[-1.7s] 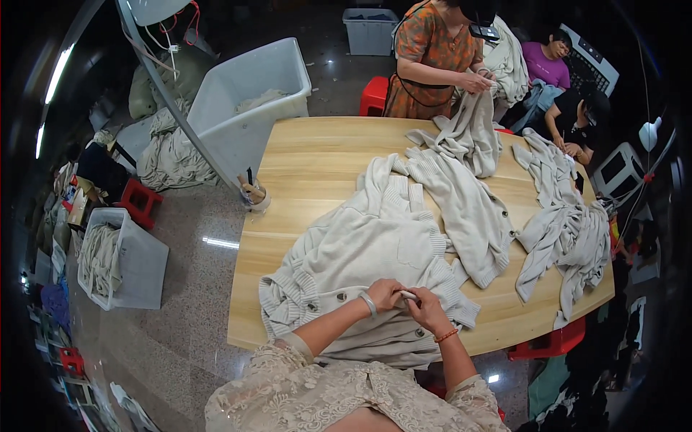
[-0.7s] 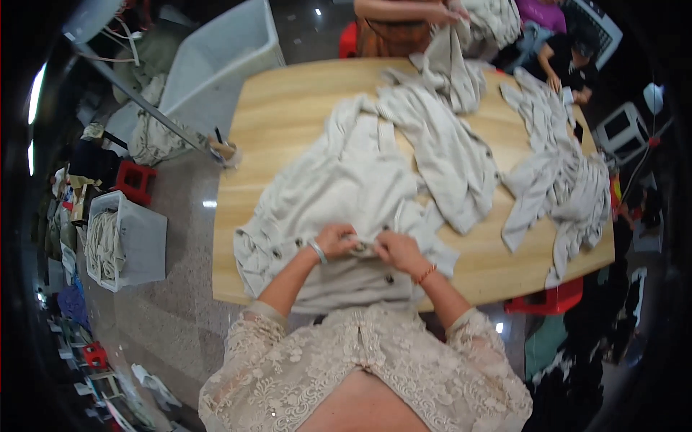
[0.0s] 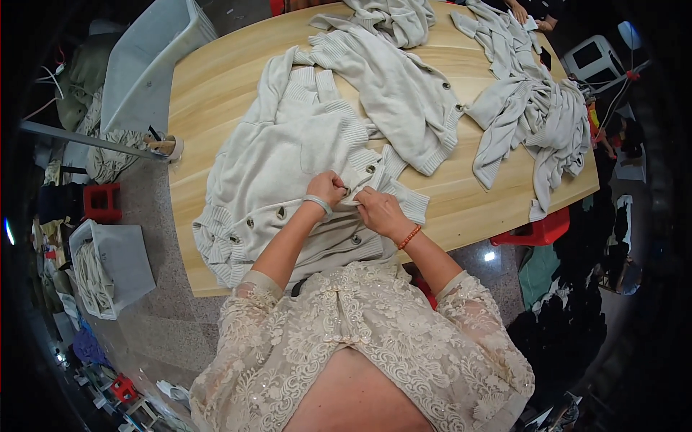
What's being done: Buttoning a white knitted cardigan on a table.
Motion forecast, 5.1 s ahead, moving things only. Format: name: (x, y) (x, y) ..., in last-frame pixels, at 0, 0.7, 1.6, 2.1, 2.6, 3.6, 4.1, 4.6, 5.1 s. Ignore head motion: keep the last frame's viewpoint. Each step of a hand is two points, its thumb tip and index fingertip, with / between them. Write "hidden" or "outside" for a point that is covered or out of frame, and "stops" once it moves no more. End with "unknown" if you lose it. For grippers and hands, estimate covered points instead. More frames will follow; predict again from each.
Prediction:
white knitted cardigan with dark buttons: (303, 173) (308, 164) (310, 167) (312, 170) (308, 171) (310, 177) (312, 181) (295, 184) (316, 163)
left hand: (343, 190)/(339, 187) (339, 189)/(339, 189) (333, 201)/(337, 199) (331, 209)/(331, 206) (368, 193)/(367, 183) (363, 201)/(367, 196) (363, 204)/(366, 201) (341, 215)/(338, 184) (405, 269)/(415, 229)
right hand: (360, 207)/(361, 202) (347, 201)/(347, 187) (357, 207)/(349, 201) (354, 216)/(357, 212) (378, 210)/(382, 205) (382, 206)/(377, 196) (383, 212)/(377, 205) (411, 197)/(406, 202) (383, 204)/(378, 178)

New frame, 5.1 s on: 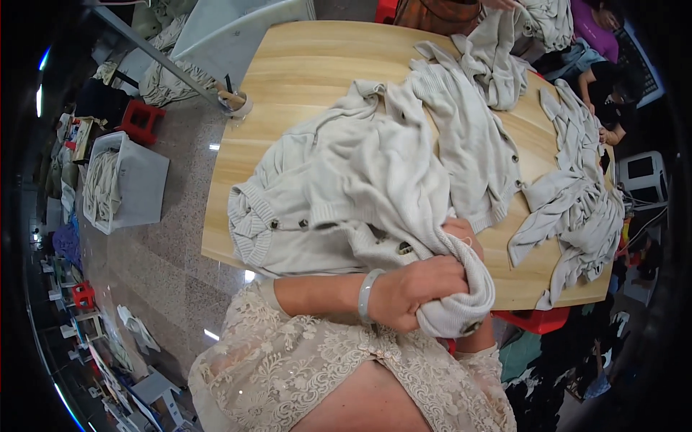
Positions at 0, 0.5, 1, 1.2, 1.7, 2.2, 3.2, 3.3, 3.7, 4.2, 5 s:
white knitted cardigan with dark buttons: (400, 194) (456, 203) hidden hidden hidden hidden hidden hidden hidden hidden hidden
white knitted cardigan with dark buttons: (303, 232) (303, 232) (303, 232) (303, 232) (336, 201) (314, 182) (323, 206) (325, 204) (342, 200) (320, 190) (289, 193)
left hand: (444, 319)/(468, 290) (438, 246)/(451, 227) outside (294, 86)/(295, 75) (277, 235)/(276, 219) (243, 192)/(241, 180) (271, 252)/(256, 239) (274, 255)/(266, 247) (242, 252)/(247, 249) (268, 221)/(266, 217) (284, 223)/(285, 224)
right hand: (439, 253)/(444, 229) (499, 205)/(493, 187) (459, 189)/(456, 180) (433, 206)/(436, 193) (420, 213)/(419, 192) (440, 159)/(434, 149) (371, 235)/(368, 230) (359, 239)/(354, 230) (329, 267)/(336, 251) (445, 189)/(447, 174) (291, 224)/(292, 221)

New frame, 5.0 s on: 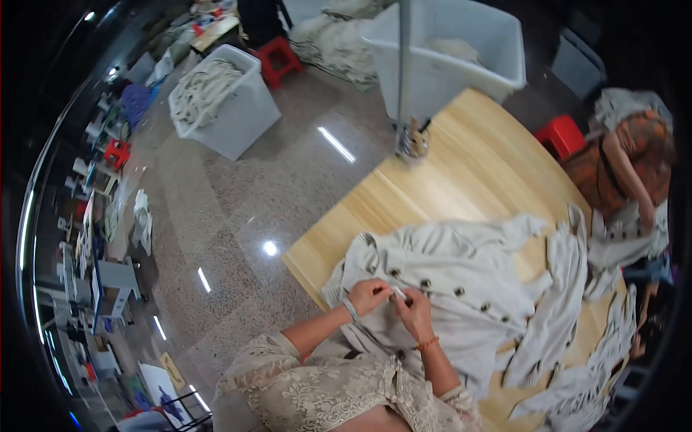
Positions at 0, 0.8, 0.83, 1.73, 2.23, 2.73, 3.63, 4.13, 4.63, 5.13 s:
white knitted cardigan with dark buttons: (438, 297) (438, 293) (437, 293) (440, 292) (436, 300) (441, 299) (451, 289) (453, 292) (445, 302) (460, 300)
left hand: (387, 290)/(386, 290) (401, 285)/(389, 289) (401, 285)/(390, 289) (395, 286)/(396, 283) (389, 289)/(392, 288) (405, 306)/(412, 301) (417, 288)/(418, 288) (410, 296)/(418, 292) (406, 299)/(412, 298) (432, 314)/(445, 301)
right hand: (395, 299)/(397, 296) (405, 295)/(407, 279) (405, 296)/(407, 279) (407, 297)/(406, 283) (404, 307)/(402, 300) (417, 312)/(419, 304) (422, 305)/(429, 293) (425, 306)/(426, 300) (424, 315)/(421, 308) (450, 319)/(451, 313)

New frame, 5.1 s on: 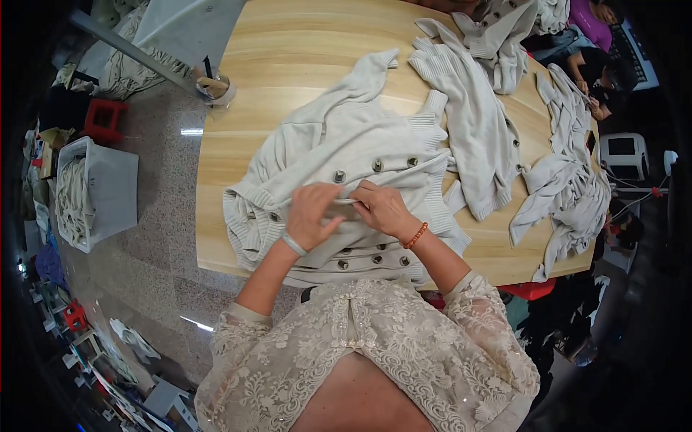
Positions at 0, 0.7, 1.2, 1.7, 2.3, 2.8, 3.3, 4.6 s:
white knitted cardigan with dark buttons: (341, 184) (344, 185) (351, 175) (347, 178) (346, 183) (357, 183) (365, 172) (363, 170)
left hand: (337, 213)/(336, 193) (336, 210)/(336, 203) (342, 180)/(341, 180) (338, 200)/(342, 190) (335, 195)/(337, 193) (366, 209)/(374, 192) (357, 185)/(356, 176) (354, 194)/(358, 188)
right hand: (358, 205)/(355, 199) (348, 209)/(349, 203) (353, 200)/(354, 187) (354, 205)/(351, 191) (358, 206)/(354, 200) (384, 205)/(380, 197) (373, 192)/(372, 175) (377, 198)/(368, 186)

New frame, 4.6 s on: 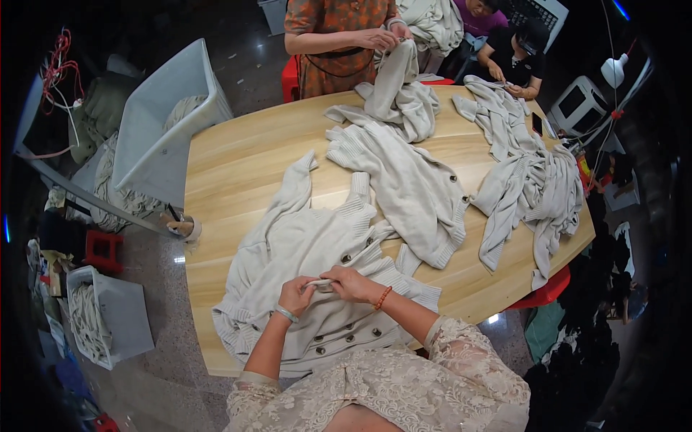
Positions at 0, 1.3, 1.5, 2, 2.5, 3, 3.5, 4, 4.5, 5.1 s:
white knitted cardigan with dark buttons: (314, 265) (312, 274) (316, 273) (311, 271) (321, 265) (320, 262) (327, 260) (325, 268) (321, 268) (325, 263)
left hand: (313, 287)/(315, 280) (336, 301)/(339, 288) (333, 301)/(335, 293) (328, 269)/(324, 265) (333, 273)/(331, 274) (329, 283)/(332, 278) (326, 282)/(331, 280) (331, 276)/(328, 270) (360, 279)/(357, 271) (355, 269)/(354, 270)
right hand: (333, 284)/(321, 276) (347, 296)/(345, 290) (346, 299)/(346, 292) (346, 296)/(346, 289) (342, 288)/(343, 270) (348, 286)/(341, 277) (345, 288)/(339, 282) (372, 288)/(374, 282) (368, 295)/(368, 287) (363, 284)/(365, 270)

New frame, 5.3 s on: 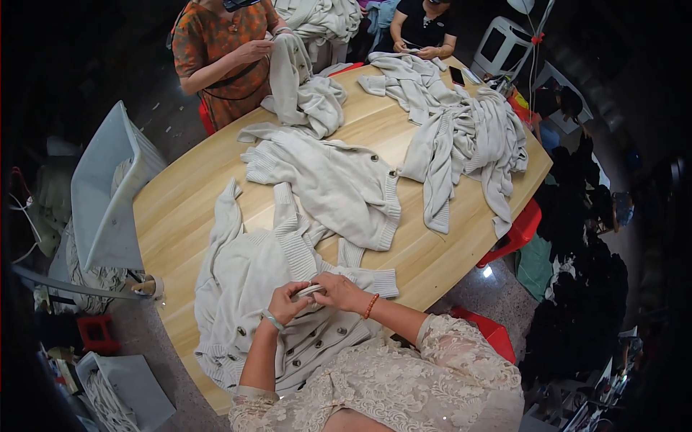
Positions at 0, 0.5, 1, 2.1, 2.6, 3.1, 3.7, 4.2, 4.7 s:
white knitted cardigan with dark buttons: (265, 286) (266, 296) (262, 301) (275, 307) (320, 294) hidden hidden hidden hidden
white knitted cardigan with dark buttons: hidden hidden hidden (205, 306) (205, 306) (205, 306) (268, 313) (254, 309) (202, 325)
left hand: (309, 297)/(309, 286) (303, 294)/(305, 289) (303, 296)/(304, 290) (339, 324)/(319, 288) (330, 319)/(327, 304) (113, 218)/(79, 183) (279, 385)/(263, 370) (259, 377)/(255, 369) (166, 347)/(158, 335)
right hand: (317, 295)/(315, 283) (324, 289)/(313, 284) (313, 294)/(316, 298) (324, 304)/(311, 282) (325, 258)/(324, 254) (323, 264)/(319, 245) (346, 295)/(328, 293) (331, 292)/(324, 284) (282, 195)/(253, 193)

